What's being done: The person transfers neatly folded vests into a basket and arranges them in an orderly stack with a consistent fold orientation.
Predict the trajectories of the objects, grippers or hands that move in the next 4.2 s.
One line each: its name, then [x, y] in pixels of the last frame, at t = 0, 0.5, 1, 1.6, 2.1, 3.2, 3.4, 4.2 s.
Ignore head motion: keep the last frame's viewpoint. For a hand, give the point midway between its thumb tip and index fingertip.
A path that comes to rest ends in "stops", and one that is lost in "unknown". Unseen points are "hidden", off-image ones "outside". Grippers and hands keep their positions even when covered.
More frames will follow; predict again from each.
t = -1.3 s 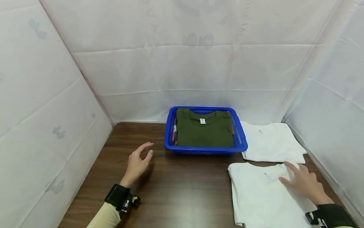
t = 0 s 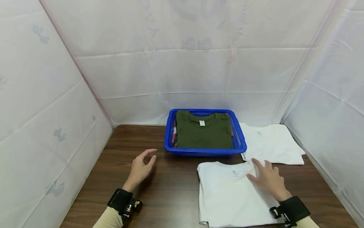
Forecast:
folded white shirt: [237, 193] [226, 192] [217, 192] [209, 192] [208, 191] stops
left hand: [151, 154] [154, 156] [164, 160] [172, 170] [170, 171] [166, 169] [167, 169] [170, 168]
right hand: [247, 168] [237, 167] [230, 167] [223, 167] [228, 165] [231, 169] stops

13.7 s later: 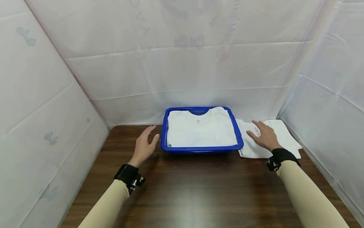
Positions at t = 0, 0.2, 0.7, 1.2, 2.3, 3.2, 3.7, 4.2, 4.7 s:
folded white shirt: [267, 139] [267, 139] [266, 139] hidden [273, 154] [275, 167] [275, 172] stops
left hand: [152, 131] [147, 136] [141, 145] [141, 147] [142, 148] stops
right hand: [246, 127] [250, 132] [256, 140] unknown

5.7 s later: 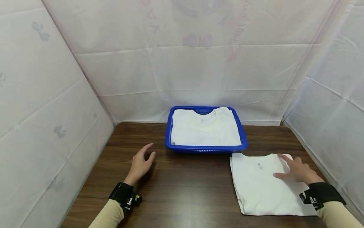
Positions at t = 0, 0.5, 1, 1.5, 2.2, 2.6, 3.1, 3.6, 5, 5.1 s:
folded white shirt: [270, 184] [259, 185] [247, 186] [232, 185] [214, 185] [208, 185] [207, 185] stops
left hand: [149, 149] [148, 149] [150, 148] [152, 149] [159, 152] [163, 154] [169, 155] [172, 157] [174, 169] [174, 169]
right hand: [274, 165] [268, 166] [260, 166] [246, 166] [229, 166] [225, 166] [223, 166] [222, 165] [224, 171] [225, 170]

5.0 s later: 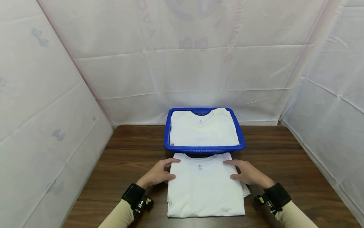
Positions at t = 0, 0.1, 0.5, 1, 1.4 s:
right hand: [223, 170] [223, 170] [224, 169] [227, 167] [232, 168]

